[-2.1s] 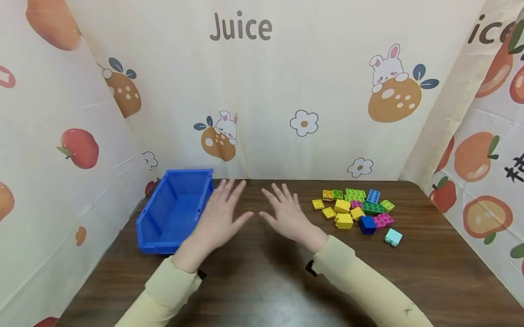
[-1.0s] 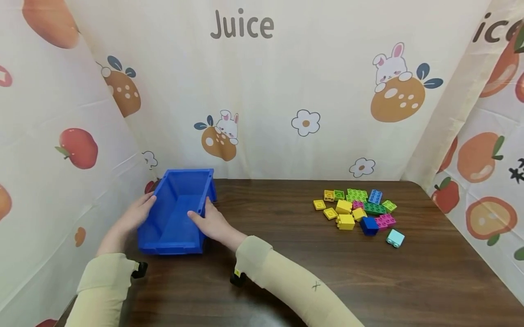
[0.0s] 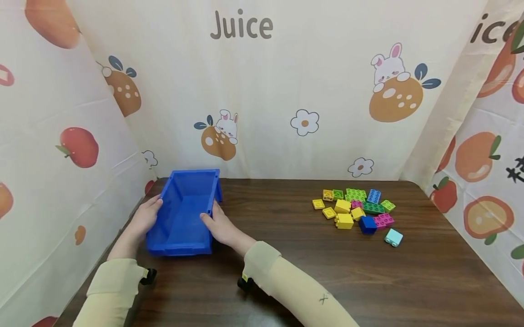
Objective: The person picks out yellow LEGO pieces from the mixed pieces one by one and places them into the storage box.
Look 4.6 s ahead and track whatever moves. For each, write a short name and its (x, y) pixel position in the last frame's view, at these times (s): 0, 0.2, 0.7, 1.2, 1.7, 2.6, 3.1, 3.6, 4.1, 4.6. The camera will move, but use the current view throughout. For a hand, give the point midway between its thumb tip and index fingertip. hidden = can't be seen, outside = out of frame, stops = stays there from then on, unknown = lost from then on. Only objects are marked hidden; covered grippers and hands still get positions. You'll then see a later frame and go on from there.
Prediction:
blue plastic storage box: (185, 213) (188, 214) (201, 214) (214, 215) (224, 215) (247, 217) (258, 218) (270, 220) (278, 220) (278, 220)
left hand: (158, 198) (160, 198) (174, 198) (187, 198) (198, 199) (222, 201) (234, 203) (245, 202) (252, 202) (256, 204)
right hand: (205, 204) (208, 204) (220, 205) (234, 207) (245, 207) unknown

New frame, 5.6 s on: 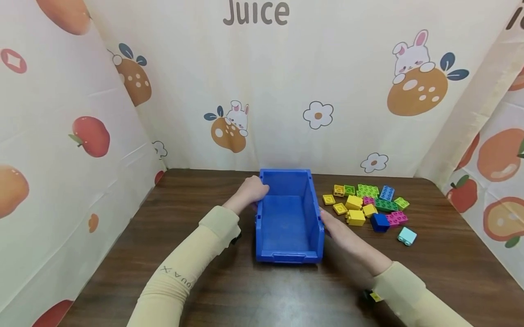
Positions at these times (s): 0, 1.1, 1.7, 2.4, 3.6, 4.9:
tall yellow LEGO brick: (355, 218) (354, 216) (353, 216) (352, 216) (319, 178) (279, 213)
right hand: (319, 208) (353, 216) (355, 219) (353, 217) (319, 181) (277, 217)

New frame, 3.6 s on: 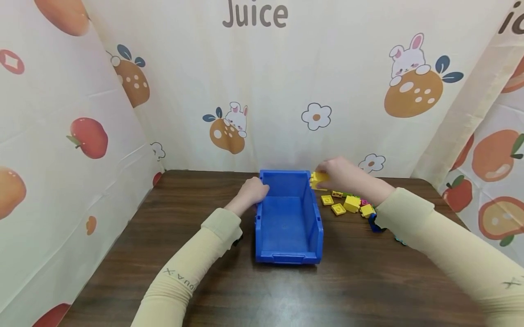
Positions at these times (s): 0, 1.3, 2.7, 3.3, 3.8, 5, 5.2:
tall yellow LEGO brick: (318, 179) (278, 214) (273, 233) stops
right hand: (318, 182) (277, 218) (272, 233) (274, 232) (279, 223) (320, 180) (327, 178)

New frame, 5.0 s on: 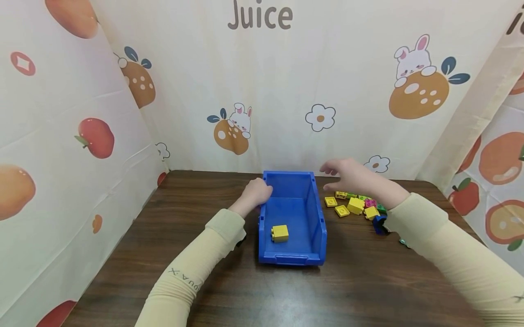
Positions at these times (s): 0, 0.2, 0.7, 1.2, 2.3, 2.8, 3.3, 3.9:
tall yellow LEGO brick: (356, 206) (356, 206) (356, 206) (356, 206) (355, 206) (354, 204) (356, 201) (354, 188)
right hand: (324, 181) (331, 179) (342, 181) (351, 191) (352, 203) (351, 202) (354, 197) (350, 188)

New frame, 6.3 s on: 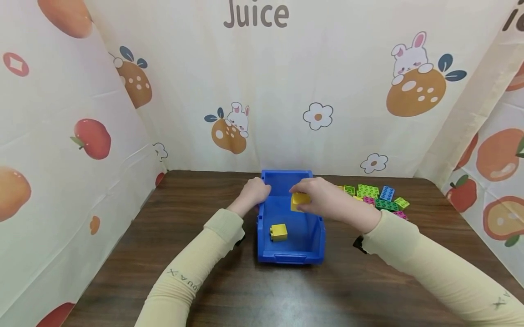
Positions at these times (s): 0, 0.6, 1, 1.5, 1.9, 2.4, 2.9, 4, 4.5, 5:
tall yellow LEGO brick: (300, 202) (292, 218) (290, 226) (289, 232) (291, 236) (290, 239) (288, 241) (287, 242) (288, 242) (292, 242)
right hand: (294, 202) (286, 221) (284, 230) (285, 236) (287, 239) (286, 243) (285, 245) (284, 244) (285, 245) (291, 238)

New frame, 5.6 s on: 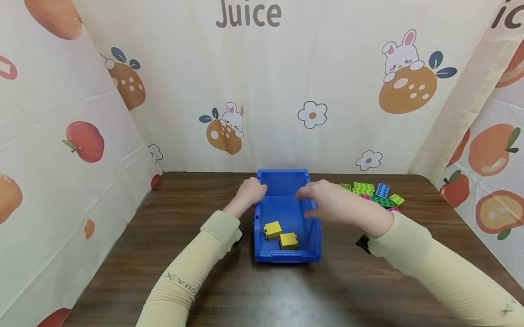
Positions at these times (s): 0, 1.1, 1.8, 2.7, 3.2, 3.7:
right hand: (300, 211) (331, 179) (336, 188) (334, 206) stops

